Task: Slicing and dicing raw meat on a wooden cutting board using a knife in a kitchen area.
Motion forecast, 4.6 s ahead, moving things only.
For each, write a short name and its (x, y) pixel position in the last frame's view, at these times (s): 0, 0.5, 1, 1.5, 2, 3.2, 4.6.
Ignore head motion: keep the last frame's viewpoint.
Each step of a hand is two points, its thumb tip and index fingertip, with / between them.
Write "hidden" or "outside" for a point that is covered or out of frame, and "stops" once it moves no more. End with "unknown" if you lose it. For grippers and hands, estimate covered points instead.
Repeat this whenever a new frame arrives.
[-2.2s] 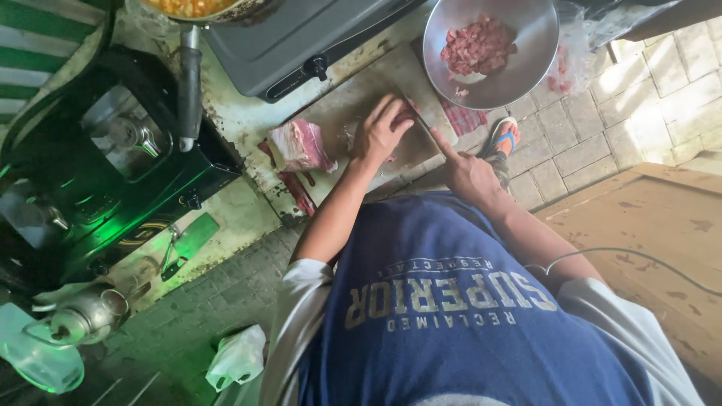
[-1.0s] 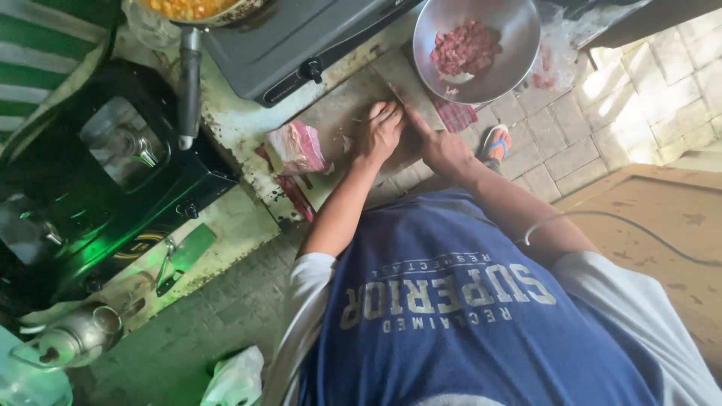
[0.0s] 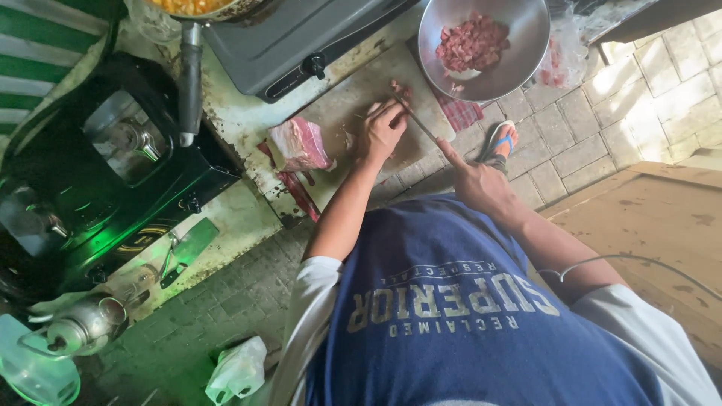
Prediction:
long kitchen knife: (429, 134) (420, 119) (407, 103) (419, 124) (426, 134) (421, 113) (403, 120)
bunch of small raw meat pieces: (396, 116) (395, 114) (395, 117) (400, 116) (398, 107) (397, 108) (395, 98)
left hand: (406, 113)/(409, 108) (404, 109)/(407, 102) (406, 117)/(405, 116) (402, 118)/(398, 113) (402, 117)/(401, 115) (398, 119)/(401, 118) (387, 111)/(389, 106)
right hand: (461, 178)/(442, 138) (450, 162)/(428, 117) (434, 139)/(413, 103) (450, 164)/(431, 126) (458, 173)/(433, 134) (440, 144)/(422, 106) (438, 152)/(412, 120)

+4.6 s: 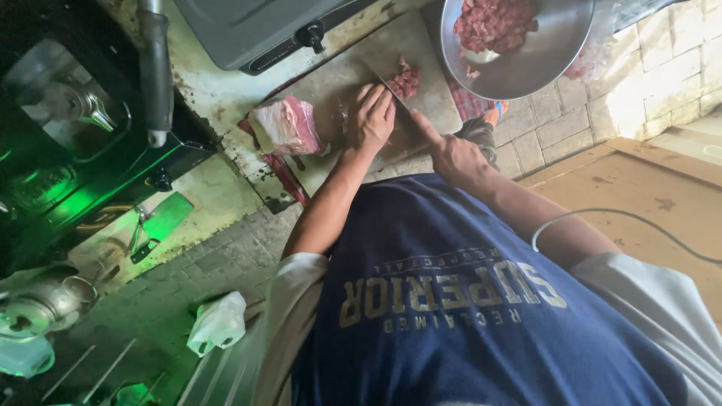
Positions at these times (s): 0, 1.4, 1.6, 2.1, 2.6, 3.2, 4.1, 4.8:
long kitchen knife: (408, 112) (416, 145) (412, 139) (400, 121) (440, 128) (437, 138) (407, 138) (393, 122)
bunch of small raw meat pieces: (402, 85) (400, 95) (400, 92) (402, 92) (398, 93) (396, 102) (399, 93) (401, 96)
left hand: (391, 99)/(394, 94) (387, 119)/(388, 117) (386, 117)/(389, 112) (393, 115)/(393, 117) (388, 117)/(384, 118) (391, 111)/(388, 104) (379, 110)/(381, 105) (382, 116)/(379, 119)
right hand: (443, 151)/(419, 113) (442, 182)/(424, 145) (442, 180)/(423, 142) (430, 156)/(408, 118) (449, 166)/(444, 117) (449, 175)/(447, 131) (438, 174)/(419, 134) (422, 155)/(395, 113)

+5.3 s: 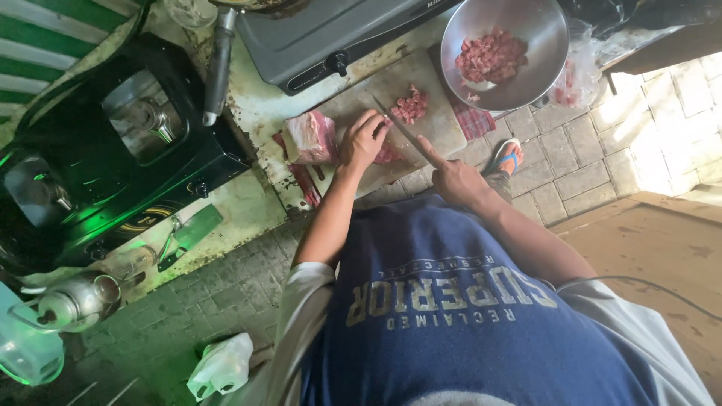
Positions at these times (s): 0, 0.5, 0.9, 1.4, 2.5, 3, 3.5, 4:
long kitchen knife: (412, 139) (400, 135) (388, 115) (446, 121) (429, 131) (503, 114) (552, 112) (443, 138)
bunch of small raw meat pieces: (408, 107) (408, 109) (409, 104) (407, 105) (402, 103) (459, 40) (504, 54) hidden
left hand: (386, 127)/(385, 122) (384, 123)/(388, 121) (381, 124)/(383, 119) (388, 119)/(388, 103) (416, 114)/(401, 89) (481, 56)/(473, 34) (507, 34)/(519, 26) (381, 148)/(384, 139)
right hand: (439, 173)/(418, 137) (431, 167)/(411, 131) (420, 154)/(396, 116) (459, 163)/(454, 124) (437, 163)/(434, 128) (509, 169)/(515, 127) (539, 165)/(556, 126) (454, 174)/(455, 139)

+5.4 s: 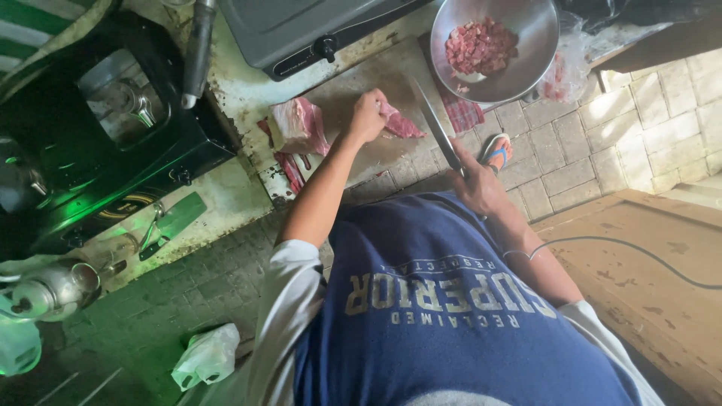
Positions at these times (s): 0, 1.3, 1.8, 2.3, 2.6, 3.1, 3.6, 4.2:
long kitchen knife: (442, 140) (420, 135) (420, 137) (396, 119) (406, 132) (393, 124) (397, 133) (380, 114)
flat slice of raw meat: (397, 122) (393, 123) (391, 123) (382, 116) (383, 119) (379, 117) (382, 123) (382, 112)
left hand: (386, 115)/(386, 107) (402, 127)/(397, 119) (398, 125)/(392, 116) (392, 120)/(387, 112) (392, 119)/(387, 113) (391, 123)/(387, 117) (384, 129)/(381, 124) (381, 125)/(380, 116)
right hand: (446, 172)/(448, 134) (449, 165)/(433, 141) (453, 167)/(434, 142) (425, 148)/(399, 114) (438, 166)/(415, 136) (431, 159)/(405, 125) (429, 162)/(405, 131) (414, 148)/(390, 124)

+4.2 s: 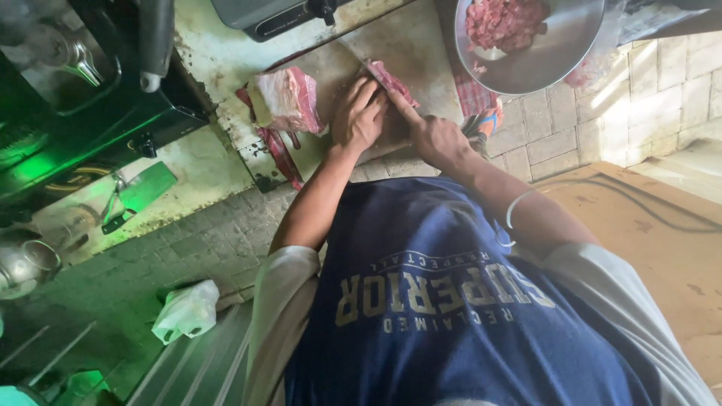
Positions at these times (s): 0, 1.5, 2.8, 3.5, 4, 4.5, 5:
long kitchen knife: (387, 90) (403, 119) (395, 108) (468, 132) (441, 134) (434, 113) (414, 123)
flat slice of raw meat: (386, 83) (382, 89) (383, 87) (391, 87) (372, 112) (381, 110) (380, 117)
left hand: (385, 101)/(385, 91) (384, 106)/(385, 102) (383, 100)/(381, 94) (385, 89)/(388, 79) (376, 128)/(360, 118) (395, 107)/(391, 102) (391, 116)/(388, 113)
right hand: (423, 133)/(397, 104) (440, 157)/(418, 125) (436, 146)/(409, 107) (484, 184)/(481, 140) (458, 173)/(450, 128) (456, 156)/(446, 115) (439, 157)/(420, 124)

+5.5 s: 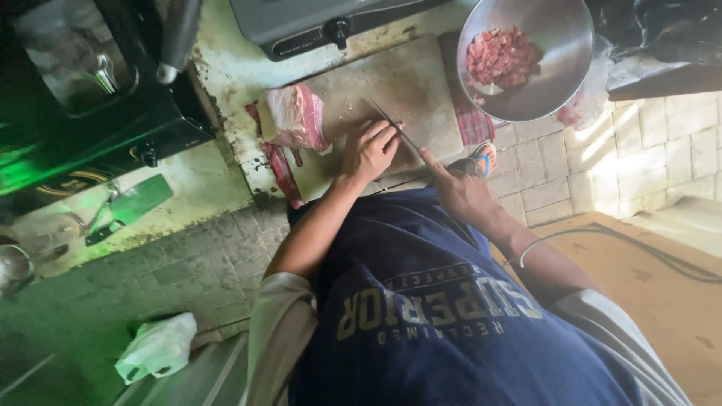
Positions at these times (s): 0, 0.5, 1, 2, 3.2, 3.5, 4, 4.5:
long kitchen knife: (411, 144) (395, 129) (400, 143) (387, 115) (381, 130) (402, 129) (416, 166) (381, 130)
left hand: (397, 136)/(400, 130) (397, 143)/(398, 141) (394, 145)/(396, 144) (394, 148)/(394, 139) (386, 141)/(388, 141) (386, 148)/(385, 143) stops
right hand: (442, 180)/(423, 149) (434, 171)/(409, 133) (433, 182)/(409, 147) (419, 152)/(396, 114) (418, 170)/(395, 131) (427, 168)/(406, 128) (459, 211)/(429, 174) (417, 175)/(393, 137)

